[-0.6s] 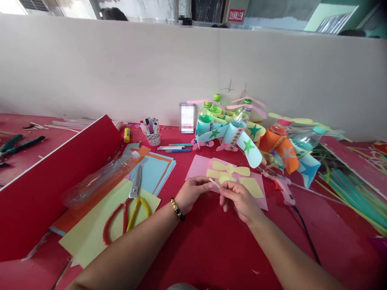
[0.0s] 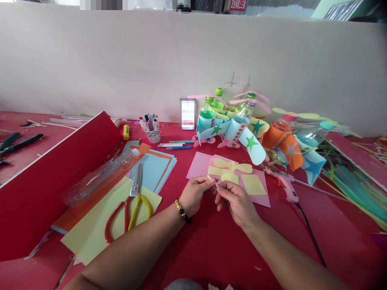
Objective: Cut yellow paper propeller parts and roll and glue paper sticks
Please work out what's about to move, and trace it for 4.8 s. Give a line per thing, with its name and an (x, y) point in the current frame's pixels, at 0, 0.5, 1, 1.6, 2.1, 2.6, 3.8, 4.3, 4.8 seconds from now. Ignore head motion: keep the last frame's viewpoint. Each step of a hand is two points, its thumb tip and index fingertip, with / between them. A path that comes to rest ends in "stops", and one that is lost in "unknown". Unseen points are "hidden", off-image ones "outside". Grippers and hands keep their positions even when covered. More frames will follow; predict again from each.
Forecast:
rolled yellow paper stick: (214, 183) (214, 183) (213, 183) (213, 183) (214, 183) (215, 187) (221, 188) stops
left hand: (216, 180)/(215, 188) (215, 180)/(215, 184) (218, 185)/(213, 182) (219, 187)/(215, 183) (218, 185)/(215, 180) (217, 187)/(216, 188) (215, 189)/(217, 192) stops

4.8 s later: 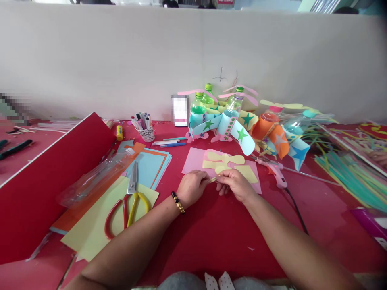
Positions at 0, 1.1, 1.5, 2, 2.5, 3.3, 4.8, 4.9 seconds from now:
rolled yellow paper stick: (213, 180) (200, 229) (200, 229) stops
pink hot glue gun: (276, 169) (276, 169) (276, 169) (276, 169) (276, 169) (272, 173) (234, 218) (234, 217)
left hand: (209, 181)/(209, 183) (191, 243)/(196, 230) (193, 250)/(203, 240) (194, 247)/(203, 237) (192, 246)/(205, 240) (201, 243)/(204, 244) stops
right hand: (216, 177)/(218, 184) (200, 218)/(205, 222) (200, 216)/(205, 219) (211, 230)/(197, 224) (213, 230)/(199, 224) (272, 182)/(273, 181) (229, 238)/(227, 224) (228, 237)/(227, 222)

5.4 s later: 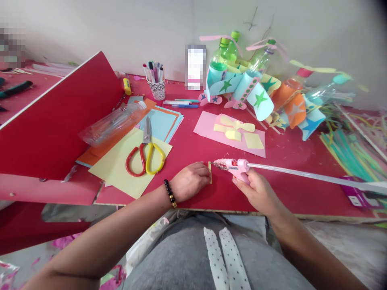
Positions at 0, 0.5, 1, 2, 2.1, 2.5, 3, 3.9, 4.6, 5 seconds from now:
pink hot glue gun: (239, 168) (238, 168) (237, 168) (238, 170) (238, 171) (239, 177) (241, 185) (249, 180) (259, 169) (260, 169)
right hand: (235, 178)/(233, 169) (235, 179)/(231, 170) (235, 179)/(232, 171) (238, 182)/(234, 177) (238, 183)/(233, 176) (239, 188)/(236, 187) (241, 196)/(238, 196) (246, 193)/(241, 187) (258, 180)/(262, 180) (249, 191)/(245, 183)

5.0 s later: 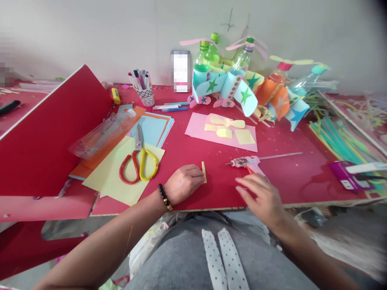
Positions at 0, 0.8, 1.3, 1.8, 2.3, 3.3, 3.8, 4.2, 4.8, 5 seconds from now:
left hand: (205, 182)/(205, 184) (204, 175)/(208, 172) (204, 175)/(208, 171) (196, 170)/(200, 163) (195, 169)/(201, 160) (198, 180)/(203, 174) (195, 182)/(204, 173) (195, 182)/(204, 172) (199, 185)/(207, 173) (200, 185)/(207, 173)
right hand: (241, 186)/(237, 179) (208, 184)/(212, 182) (213, 181)/(212, 182) (213, 178)/(212, 181) (215, 176)/(214, 178) (211, 175)/(212, 180) (215, 177)/(211, 180) stops

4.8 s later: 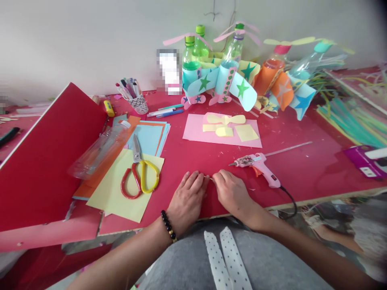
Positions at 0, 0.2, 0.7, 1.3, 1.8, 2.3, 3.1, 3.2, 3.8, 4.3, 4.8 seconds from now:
right hand: (219, 181)/(217, 185) (219, 182)/(216, 185) (219, 192)/(211, 180) (219, 192)/(212, 180) (218, 191)/(211, 178) (218, 191)/(211, 178) (217, 191)/(211, 180) (217, 191)/(211, 180) (218, 192)/(211, 181) (218, 192)/(211, 180) (216, 194)/(211, 182)

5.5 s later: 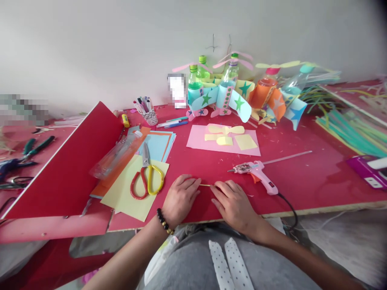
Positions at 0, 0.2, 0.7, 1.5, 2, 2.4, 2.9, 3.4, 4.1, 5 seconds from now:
rolled yellow paper stick: (206, 185) (207, 187) (208, 190) (245, 159) (262, 137) (259, 134) (252, 133) (251, 134) (251, 134) hidden
left hand: (198, 190)/(203, 181) (202, 186)/(204, 186) (202, 188)/(202, 190) (202, 183)/(204, 182) (200, 180)/(200, 183) stops
right hand: (216, 199)/(211, 188) (216, 199)/(211, 189) (218, 197)/(212, 190) (257, 164)/(256, 166) (271, 140)/(272, 143) (262, 137)/(264, 141) (251, 140)/(255, 141) (250, 146)/(255, 143) (248, 146)/(252, 145) (255, 143)/(256, 144)

